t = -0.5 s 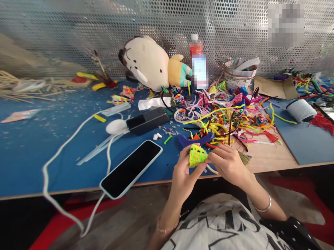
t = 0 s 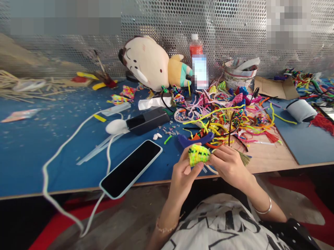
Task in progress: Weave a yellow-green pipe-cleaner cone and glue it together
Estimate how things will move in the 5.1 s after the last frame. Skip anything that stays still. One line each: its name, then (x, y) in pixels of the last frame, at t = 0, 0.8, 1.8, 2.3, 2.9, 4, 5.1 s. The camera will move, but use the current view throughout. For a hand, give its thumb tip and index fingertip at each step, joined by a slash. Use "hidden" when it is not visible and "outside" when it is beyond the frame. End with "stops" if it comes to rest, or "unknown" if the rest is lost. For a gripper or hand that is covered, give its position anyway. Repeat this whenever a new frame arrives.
yellow-green woven pipe-cleaner cone: (198, 155) (197, 159) (193, 155) (193, 156) (194, 158) (195, 170) (202, 163)
left hand: (202, 160)/(206, 158) (201, 169)/(204, 160) (203, 165)/(194, 162) (203, 166)/(196, 163) (203, 166)/(198, 170) (209, 173)/(205, 155) (201, 164)/(210, 156)
right hand: (209, 159)/(209, 166) (201, 181)/(203, 151) (208, 165)/(201, 159) (210, 166)/(201, 159) (205, 167)/(204, 158) (208, 164)/(215, 176) (213, 163)/(218, 178)

